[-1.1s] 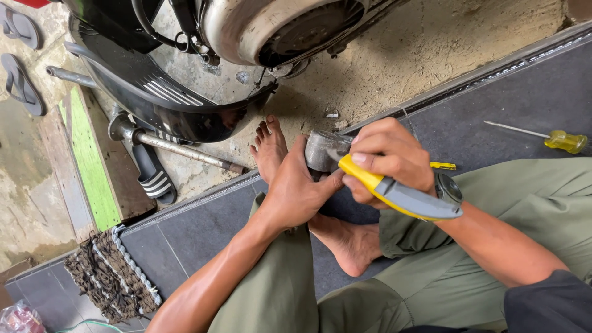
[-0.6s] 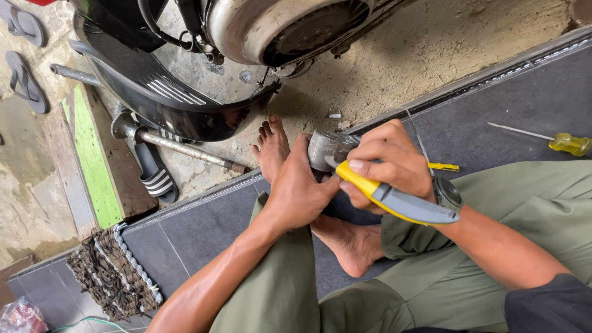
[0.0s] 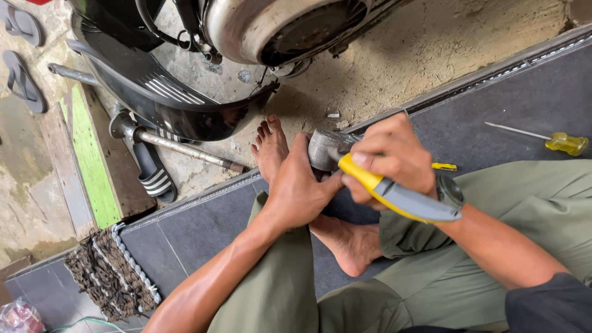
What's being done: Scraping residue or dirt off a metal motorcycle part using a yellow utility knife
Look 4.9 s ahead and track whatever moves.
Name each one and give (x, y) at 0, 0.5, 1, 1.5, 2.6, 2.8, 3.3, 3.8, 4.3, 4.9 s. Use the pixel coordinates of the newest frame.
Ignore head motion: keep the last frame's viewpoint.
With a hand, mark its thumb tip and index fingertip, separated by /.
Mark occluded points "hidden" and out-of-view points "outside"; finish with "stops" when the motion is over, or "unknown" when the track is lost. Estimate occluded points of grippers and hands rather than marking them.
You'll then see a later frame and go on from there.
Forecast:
yellow and grey utility knife: (393, 193) (383, 202) (391, 192) (469, 142) (529, 121) (510, 137) (455, 188) (444, 203) (421, 205) (404, 201)
silver metal motorcycle link arm: (340, 153) (340, 154) (337, 154) (345, 155) (356, 139) (357, 141) (354, 162) (352, 172) (346, 180) (338, 184)
left hand: (344, 170)/(318, 154) (342, 170)/(318, 153) (343, 171)/(317, 157) (355, 167)/(314, 153) (347, 176)/(325, 140) (346, 179)/(326, 141) (357, 191)/(331, 157) (361, 200)/(344, 158) (359, 205)/(344, 165) (358, 205)/(344, 169)
right hand: (342, 174)/(352, 165) (338, 188)/(344, 172) (343, 172)/(352, 165) (426, 120)/(443, 104) (495, 101)/(483, 83) (476, 127)/(462, 97) (391, 181)/(393, 155) (378, 196)/(377, 178) (361, 198)/(368, 179) (352, 198)/(350, 181)

